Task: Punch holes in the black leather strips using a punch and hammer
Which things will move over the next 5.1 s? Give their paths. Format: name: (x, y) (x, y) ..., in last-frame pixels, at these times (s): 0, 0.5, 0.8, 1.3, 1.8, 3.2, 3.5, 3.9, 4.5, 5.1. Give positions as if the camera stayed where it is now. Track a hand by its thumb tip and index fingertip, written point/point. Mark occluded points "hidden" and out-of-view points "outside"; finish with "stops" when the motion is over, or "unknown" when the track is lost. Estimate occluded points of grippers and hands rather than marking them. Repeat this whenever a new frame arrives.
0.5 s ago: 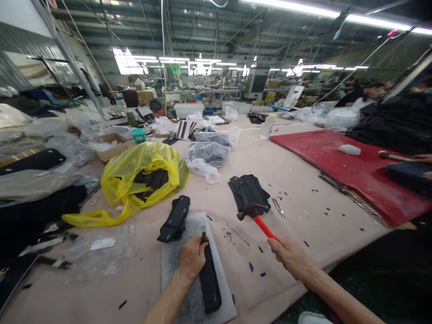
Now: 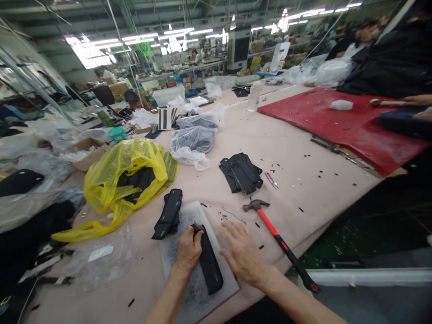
metal hole punch: (196, 228) (179, 222) (184, 230) (185, 230) (186, 231) (186, 230) (188, 231) (186, 232) (187, 232) (194, 234)
black leather strip: (209, 261) (209, 261) (209, 261) (209, 261) (209, 261) (200, 220) stops
left hand: (200, 231)/(202, 228) (191, 226)/(193, 224) (195, 235)/(197, 230) (193, 235)/(197, 230) (193, 235)/(196, 229) (196, 234)/(199, 229) (197, 235)/(200, 229) (197, 234)/(200, 229) (199, 234)/(201, 228) (201, 235)/(203, 229)
right hand: (225, 250)/(220, 230) (208, 280)/(201, 249) (212, 240)/(206, 234) (204, 231)/(202, 233) (246, 221)/(246, 223) (208, 246)/(205, 223) stops

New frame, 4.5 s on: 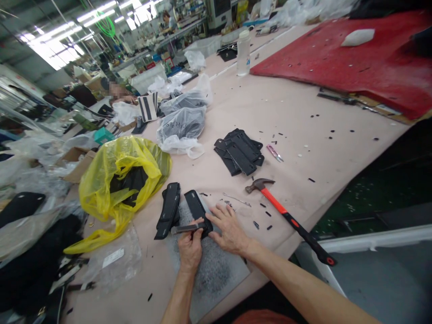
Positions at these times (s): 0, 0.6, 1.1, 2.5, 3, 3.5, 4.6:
claw hammer with red and black handle: (283, 212) (283, 212) (283, 212) (226, 242) (260, 207) (276, 217) (276, 217)
metal hole punch: (187, 229) (195, 229) (198, 226) (202, 229) (199, 222) (199, 224) (173, 241)
black leather strip: (197, 211) (197, 211) (197, 211) (197, 211) (197, 211) (197, 211) (203, 203)
left hand: (199, 228)/(202, 221) (202, 228)/(204, 222) (203, 227)/(205, 222) (200, 230)/(204, 228) (201, 229)/(204, 226) (202, 228)/(203, 220) (183, 240)/(186, 235)

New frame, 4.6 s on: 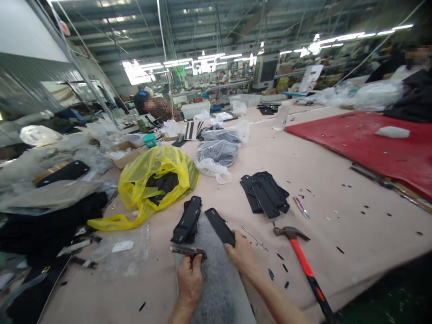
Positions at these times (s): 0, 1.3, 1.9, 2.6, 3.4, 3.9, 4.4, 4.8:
metal hole punch: (188, 251) (189, 249) (184, 247) (199, 260) (198, 247) (210, 239) (214, 238) (218, 239)
black leather strip: (220, 227) (192, 218) stops
black leather strip: hidden (197, 200) (210, 259) (216, 262) (225, 278) stops
left hand: (198, 254)/(200, 251) (196, 255)/(200, 252) (195, 252)/(197, 250) (209, 265)/(213, 260) (209, 251)/(211, 247) (218, 243)/(221, 239) stops
right hand: (229, 243)/(229, 236) (210, 200)/(205, 200) (222, 232)/(213, 224) (224, 270)/(218, 245) (223, 289)/(223, 254) (222, 288)/(224, 254) (224, 287)/(225, 253) (274, 266)/(275, 250)

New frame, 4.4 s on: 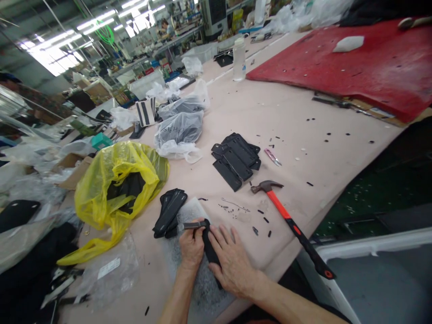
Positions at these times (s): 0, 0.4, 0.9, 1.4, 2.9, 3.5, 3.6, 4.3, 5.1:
claw hammer with red and black handle: (285, 215) (285, 215) (276, 226) (218, 226) (279, 216) stops
metal hole punch: (193, 225) (198, 224) (201, 221) (201, 223) (175, 219) (180, 237) (183, 238) (189, 238) (197, 235)
black leather strip: (212, 252) (212, 252) (212, 252) (212, 252) (212, 252) (199, 222) stops
left hand: (200, 226)/(202, 220) (202, 227)/(204, 221) (200, 228)/(204, 227) (201, 228)/(204, 227) (188, 221)/(191, 220) (192, 239)/(195, 233) (193, 239)/(196, 233) (198, 239)/(201, 231) (201, 238)/(205, 230)
right hand: (214, 264)/(208, 234) (254, 227)/(252, 211) (270, 224)/(274, 233) (215, 238)/(231, 244) (221, 292)/(207, 250) (204, 253)/(195, 216) (207, 251)/(198, 217) (210, 247)/(203, 220) (219, 232)/(213, 213)

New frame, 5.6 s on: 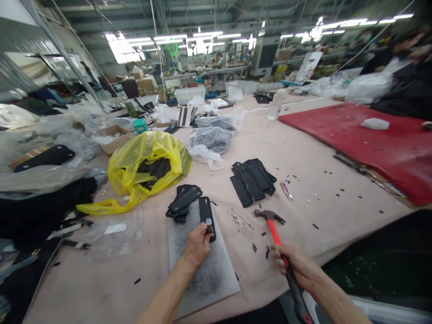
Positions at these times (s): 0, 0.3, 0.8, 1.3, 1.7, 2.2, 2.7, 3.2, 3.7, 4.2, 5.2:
claw hammer with red and black handle: (279, 244) (285, 199) (243, 240) (269, 227) (282, 239) stops
metal hole punch: (209, 228) (210, 227) (211, 230) (208, 227) (208, 228) (189, 218) (187, 225) (181, 235) (191, 237) (191, 237) (177, 234)
black leather strip: (185, 200) (185, 200) (185, 200) (185, 200) (185, 200) (185, 200) (185, 200) (185, 200) (185, 200) (184, 200) (211, 244)
black leather strip: (207, 218) (207, 218) (207, 218) (207, 218) (207, 218) (206, 219) (205, 218) (217, 220) (253, 196) stops
left hand: (208, 234)/(212, 231) (208, 234)/(212, 234) (208, 234)/(213, 233) (208, 233)/(212, 232) (208, 234)/(212, 228) (201, 223)/(204, 220) (197, 229)/(199, 225) (189, 238)/(192, 233) (191, 243)/(197, 238) (191, 243)/(195, 236) (186, 236)/(189, 233)
right hand: (273, 247)/(276, 253) (276, 218)/(272, 225) (249, 241)/(260, 251) (266, 234)/(277, 250) (263, 232)/(262, 224) (215, 240)/(211, 224) (209, 233)/(214, 221) (222, 222)/(225, 215) (237, 190)/(246, 186) (186, 209)/(177, 204) (220, 246)/(208, 243)

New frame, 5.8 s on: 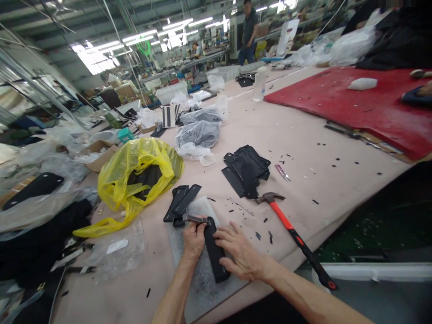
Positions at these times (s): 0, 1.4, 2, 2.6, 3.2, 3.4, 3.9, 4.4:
claw hammer with red and black handle: (288, 226) (286, 225) (286, 174) (237, 206) (284, 215) (291, 221) stops
metal hole punch: (195, 220) (206, 221) (207, 216) (207, 218) (206, 221) (206, 220) (183, 212) (187, 227)
black leather strip: (215, 250) (215, 250) (215, 250) (215, 250) (215, 250) (215, 250) (215, 250) (211, 230)
left hand: (203, 223)/(206, 218) (207, 223)/(210, 220) (207, 224)/(209, 224) (207, 224)/(209, 225) (207, 224)/(210, 224) (207, 223)/(210, 221) (194, 215)/(196, 213) (196, 229)/(199, 225)
right hand: (226, 262)/(215, 249) (282, 224)/(285, 220) (269, 195)/(265, 198) (234, 215)/(245, 228) (285, 214)/(289, 228) (264, 220)/(262, 208) (216, 279)/(208, 241) (217, 260)/(208, 229)

